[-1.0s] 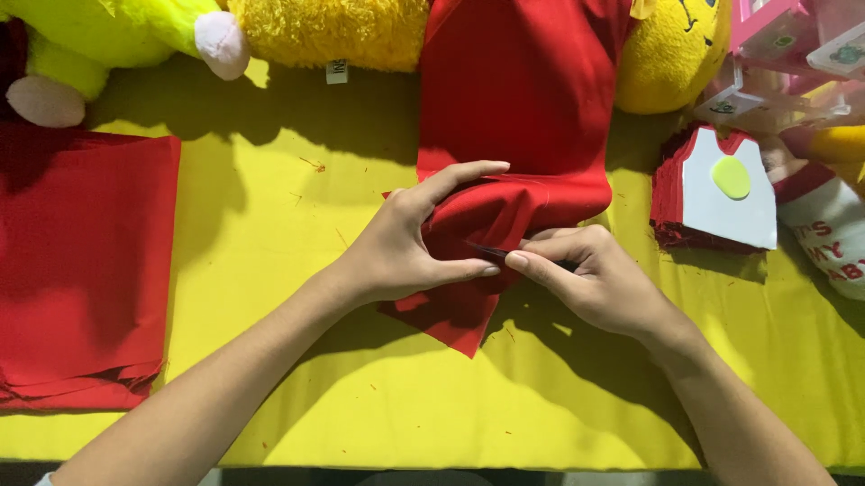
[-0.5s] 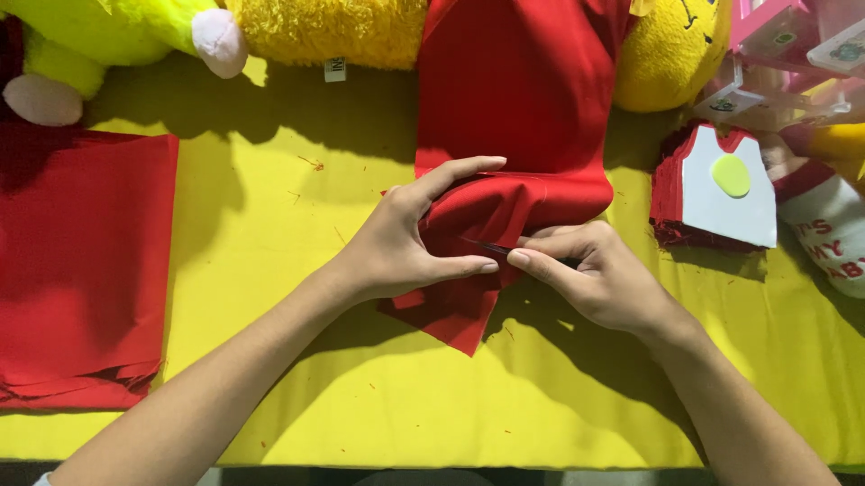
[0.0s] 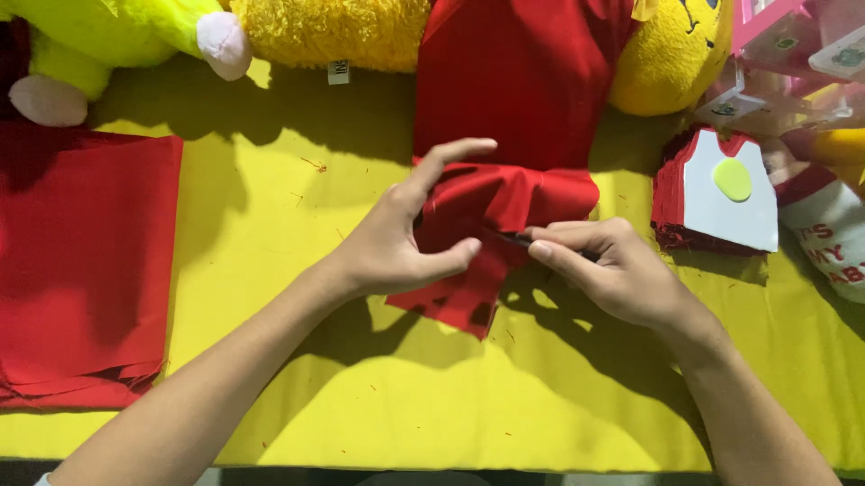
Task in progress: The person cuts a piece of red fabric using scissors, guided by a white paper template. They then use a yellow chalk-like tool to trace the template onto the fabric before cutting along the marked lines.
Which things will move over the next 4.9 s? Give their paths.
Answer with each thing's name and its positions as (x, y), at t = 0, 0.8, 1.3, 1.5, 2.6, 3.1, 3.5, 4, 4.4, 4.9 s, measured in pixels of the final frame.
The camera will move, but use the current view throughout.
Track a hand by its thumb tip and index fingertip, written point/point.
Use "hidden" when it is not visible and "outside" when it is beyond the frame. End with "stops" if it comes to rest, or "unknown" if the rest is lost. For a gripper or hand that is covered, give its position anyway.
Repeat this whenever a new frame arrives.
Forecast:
long red fabric piece: (508, 146) (506, 143) (505, 142) (509, 145) (527, 146) stops
black thread snips: (524, 240) (541, 293) (524, 237) (520, 245) (512, 260) (511, 258) (510, 259) (506, 260) (502, 259) (498, 259)
left hand: (476, 245)/(493, 148) (482, 232)/(494, 170) (477, 235)/(488, 164) (479, 251)/(493, 179) (487, 270)/(506, 188) (485, 274)/(505, 190) (487, 275)/(508, 190) (486, 268)/(509, 186) (481, 262)/(506, 182) (483, 252)/(510, 174)
right hand: (532, 249)/(550, 278) (542, 295)/(504, 278) (534, 246)/(506, 240) (533, 253)/(522, 277) (526, 266)/(572, 303) (525, 268)/(571, 304) (523, 268)/(569, 304) (521, 268)/(568, 303) (519, 268)/(564, 302) (517, 269)/(555, 302)

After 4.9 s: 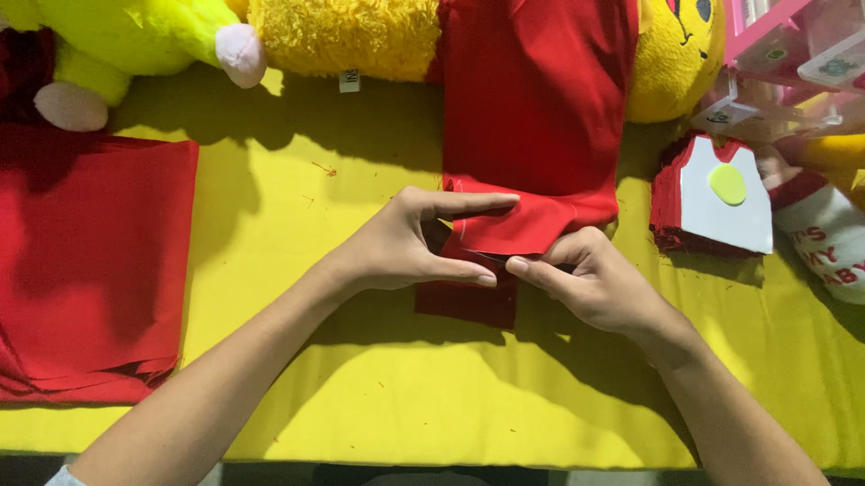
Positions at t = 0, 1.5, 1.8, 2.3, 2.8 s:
long red fabric piece: (528, 151) (533, 147) (530, 148) (517, 135) (429, 165)
black thread snips: (501, 262) (521, 248) (516, 251) (570, 214) (493, 176)
left hand: (488, 254)/(514, 180) (478, 251)/(494, 192) (479, 255)/(500, 201) (469, 197)/(457, 119) (392, 293)/(344, 191)
right hand: (519, 272)/(557, 304) (529, 253)/(570, 297) (531, 260)/(570, 300) (594, 182)/(538, 216) (463, 209)/(454, 179)

